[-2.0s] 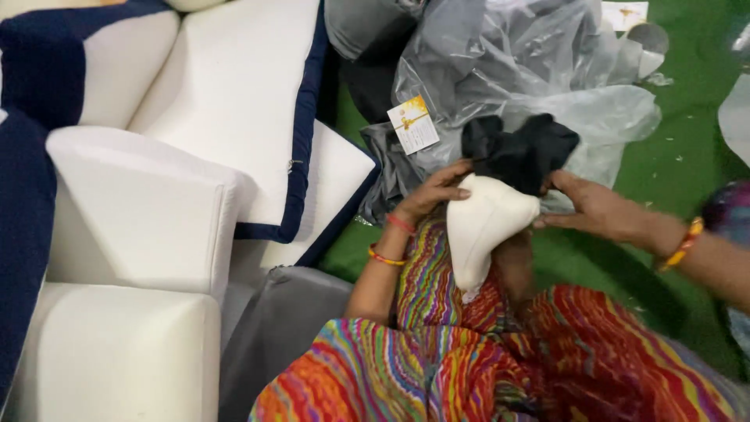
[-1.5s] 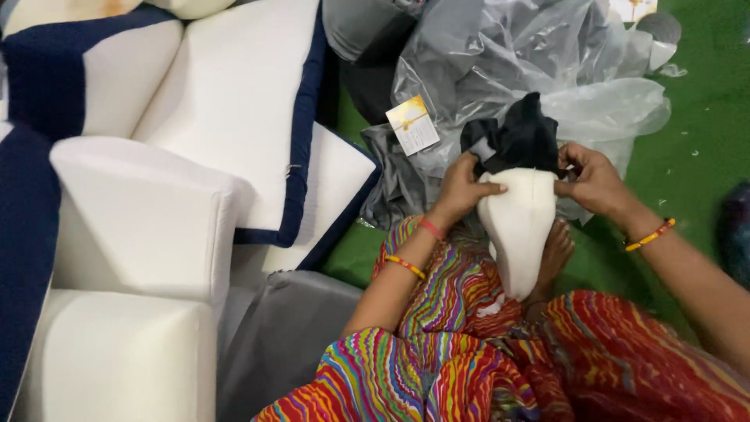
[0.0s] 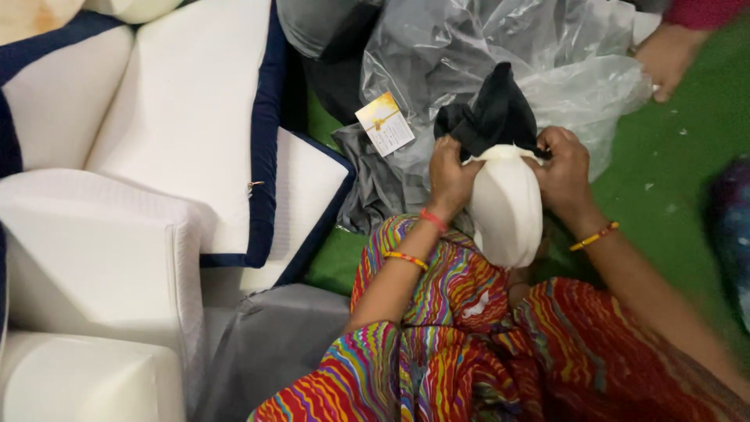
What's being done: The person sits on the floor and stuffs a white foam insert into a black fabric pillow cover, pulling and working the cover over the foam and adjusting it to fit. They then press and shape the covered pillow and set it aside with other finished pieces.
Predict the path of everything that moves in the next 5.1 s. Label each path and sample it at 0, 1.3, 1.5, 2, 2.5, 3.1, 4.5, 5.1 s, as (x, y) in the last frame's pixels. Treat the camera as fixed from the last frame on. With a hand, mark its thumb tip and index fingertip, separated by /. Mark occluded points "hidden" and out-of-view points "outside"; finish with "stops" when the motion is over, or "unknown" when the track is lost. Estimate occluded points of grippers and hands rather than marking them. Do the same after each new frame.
white foam insert: (507, 205) (509, 206) (510, 209) (443, 225) (474, 206) (482, 219) (454, 213) (444, 220)
black fabric pillow cover: (490, 117) (500, 119) (498, 121) (444, 138) (462, 115) (459, 116) (440, 129) (432, 137)
left hand: (482, 160)/(473, 141) (480, 160)/(475, 143) (479, 161)/(471, 148) (389, 173)/(389, 172) (427, 195)/(389, 145) (489, 169)/(437, 143) (443, 198)/(415, 165) (449, 202)/(417, 171)
right hand: (520, 156)/(542, 150) (527, 152)/(551, 154) (531, 153)/(551, 157) (469, 189)/(477, 182) (535, 171)/(543, 166) (498, 181)/(518, 127) (483, 182)/(475, 135) (463, 194)/(463, 150)

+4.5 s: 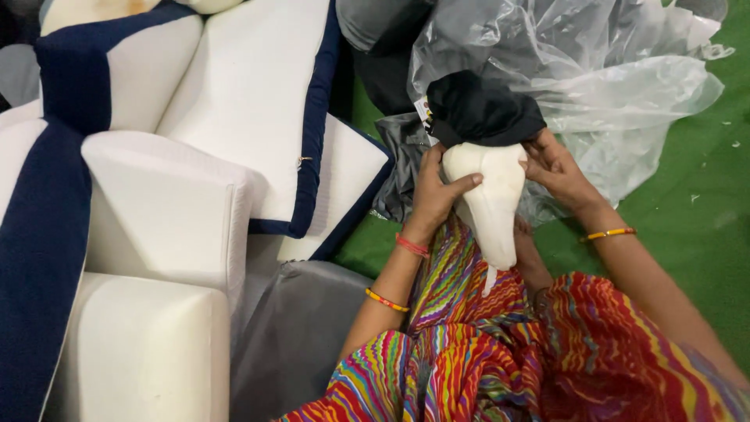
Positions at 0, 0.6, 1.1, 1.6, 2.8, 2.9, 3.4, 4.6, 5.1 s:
white foam insert: (489, 193) (477, 200) (481, 207) (501, 224) (532, 248) (533, 250) (528, 243) (495, 204) (480, 218)
black fabric pillow cover: (483, 110) (491, 97) (489, 101) (547, 108) (559, 133) (564, 131) (520, 118) (484, 112) (481, 147)
left hand: (480, 176)/(454, 145) (484, 183)/(455, 152) (484, 182)/(467, 141) (484, 180)/(483, 159) (514, 194)/(504, 183) (513, 197)/(505, 184) (513, 223)/(484, 192) (465, 154)/(461, 140) (474, 190)/(445, 169)
right hand: (520, 165)/(517, 120) (499, 176)/(503, 134) (499, 185)/(505, 148) (541, 205)/(539, 167) (569, 213)/(560, 172) (561, 213)/(558, 171) (533, 189)/(534, 163) (499, 144)/(516, 124) (500, 185)/(504, 164)

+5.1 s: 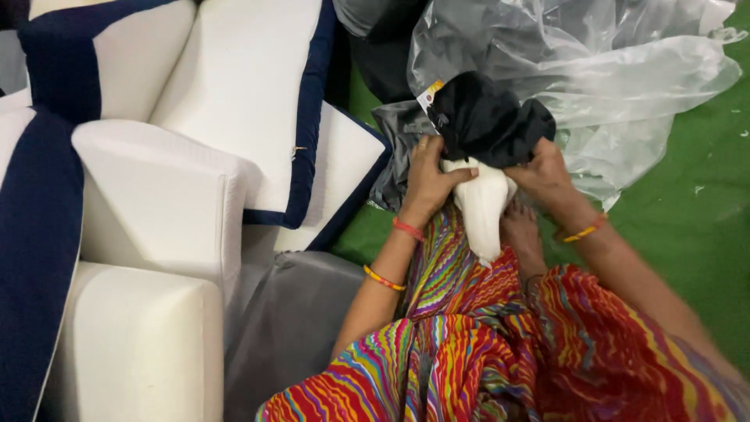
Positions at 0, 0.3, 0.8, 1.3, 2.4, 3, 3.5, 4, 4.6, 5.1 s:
white foam insert: (483, 202) (484, 201) (508, 163) (506, 181) (533, 175) (515, 166) (544, 177) (573, 222) (554, 236) (525, 244)
black fabric pillow cover: (490, 121) (473, 102) (474, 57) (482, 64) (493, 116) (493, 116) (526, 136) (568, 132) (584, 141) (565, 147)
left hand: (476, 174)/(447, 152) (474, 169)/(453, 142) (487, 117)/(473, 99) (497, 133)/(479, 130) (459, 156)/(461, 153) (502, 151)/(480, 128) (526, 142)/(520, 151) (553, 159)/(547, 160) (557, 173)/(550, 173) (510, 167)/(511, 184)
right hand: (503, 168)/(506, 146) (501, 170)/(503, 148) (509, 116)/(534, 99) (531, 167)/(534, 131) (581, 164)/(594, 143) (560, 180)/(585, 150) (584, 149)/(582, 122) (680, 168)/(630, 202) (601, 176)/(589, 198) (485, 223)/(494, 212)

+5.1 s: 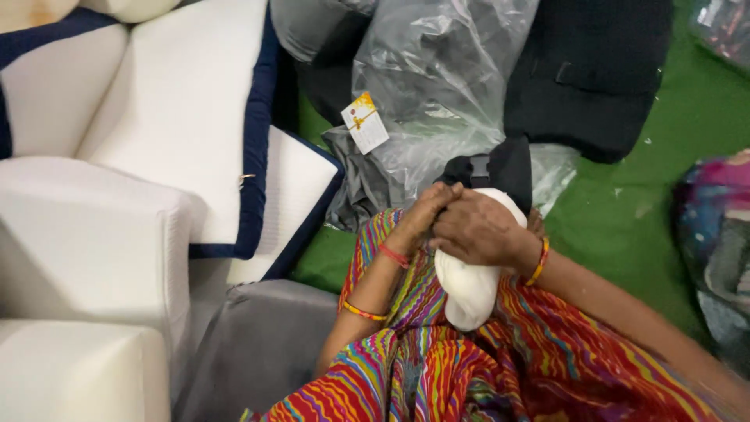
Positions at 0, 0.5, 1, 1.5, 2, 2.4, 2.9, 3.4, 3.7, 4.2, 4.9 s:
white foam insert: (475, 260) (479, 248) (468, 242) (479, 252) (471, 255) (468, 264) (478, 275) (475, 238) (459, 222) (473, 238) (533, 214)
black fabric pillow cover: (495, 171) (486, 167) (476, 163) (473, 179) (468, 190) (478, 200) (479, 199) (451, 164) (447, 167) (435, 188) (477, 166)
left hand: (456, 185)/(459, 201) (474, 204)/(462, 188) (459, 201)/(441, 193) (470, 218)/(454, 199) (468, 223)/(445, 203) (468, 231)/(449, 208) (465, 237)/(446, 226) (449, 193)/(442, 190) (421, 172)/(416, 162) (453, 191)/(444, 187) (514, 190)/(519, 189)
right hand: (433, 243)/(442, 232) (518, 201)/(525, 199) (513, 204)/(511, 193) (511, 205)/(511, 196) (509, 215)/(510, 206) (507, 237)/(511, 238) (496, 243)/(514, 235) (485, 181)/(492, 173) (464, 170)/(477, 164) (487, 252)/(473, 192) (542, 219)/(520, 195)

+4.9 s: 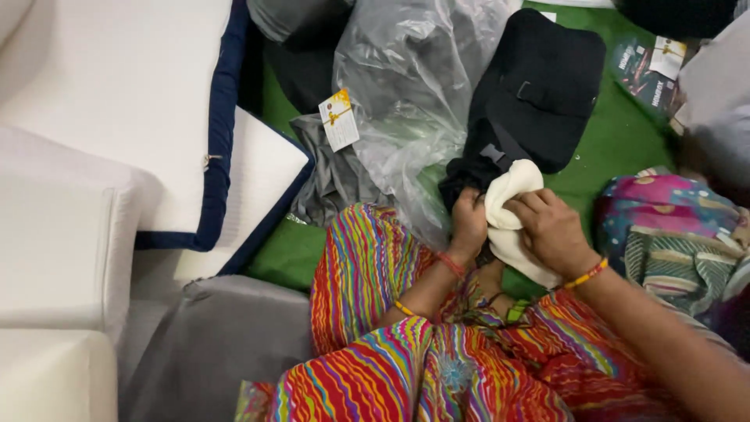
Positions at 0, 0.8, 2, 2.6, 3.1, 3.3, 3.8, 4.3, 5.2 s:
white foam insert: (516, 220) (453, 218) (445, 204) (472, 210) (463, 210) (450, 199) (448, 183) (446, 145) (471, 215)
black fabric pillow cover: (483, 166) (460, 184) (463, 186) (473, 160) (461, 158) (475, 158) (467, 157) (469, 155) (461, 206)
left hand: (488, 196)/(492, 196) (431, 201)/(428, 201) (421, 202)/(415, 196) (451, 196)/(452, 195) (459, 197)/(448, 189) (432, 183)/(424, 177) (428, 176)/(419, 174) (426, 171)/(417, 167) (423, 160)/(429, 158)
right hand: (523, 226)/(506, 201) (435, 268)/(432, 235) (461, 161)/(472, 143) (471, 203)/(473, 177) (464, 180)/(464, 167) (438, 152)/(437, 143) (452, 190)/(446, 160) (430, 166)/(437, 152) (499, 223)/(501, 211)

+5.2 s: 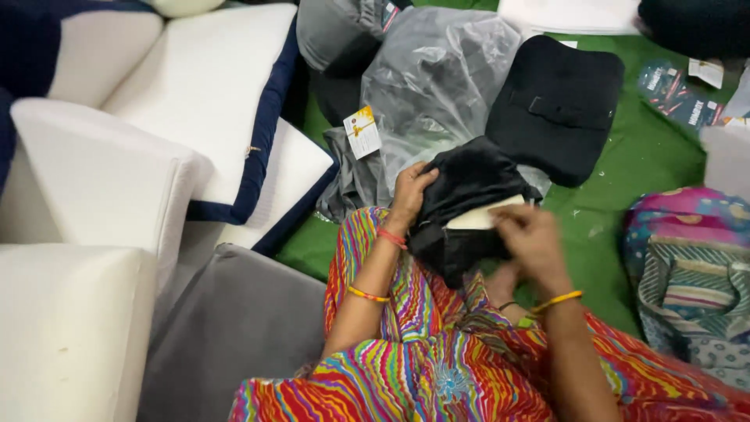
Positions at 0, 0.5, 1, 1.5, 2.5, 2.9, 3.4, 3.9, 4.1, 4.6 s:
white foam insert: (480, 216) (490, 243) (487, 219) (474, 233) (451, 256) (459, 260) (455, 260) (474, 287) (469, 292) (464, 294)
black fabric pillow cover: (471, 209) (480, 218) (485, 228) (477, 213) (452, 262) (460, 279) (448, 261) (473, 274) (470, 270) (463, 269)
left hand: (438, 172)/(444, 172) (449, 181)/(437, 176) (471, 208)/(473, 188) (505, 217)/(505, 208) (403, 194)/(410, 199) (405, 203)/(402, 209) (395, 208)/(409, 211) (412, 212)/(414, 214) (421, 206)/(432, 219) (432, 203)/(439, 202)
right hand: (503, 218)/(505, 210) (516, 188)/(518, 166) (510, 204)/(535, 179) (471, 230)/(475, 222) (449, 232)/(444, 207) (444, 249)/(434, 236) (445, 237)/(443, 212) (459, 260)/(456, 232) (456, 264)/(454, 235) (445, 271)/(449, 241)

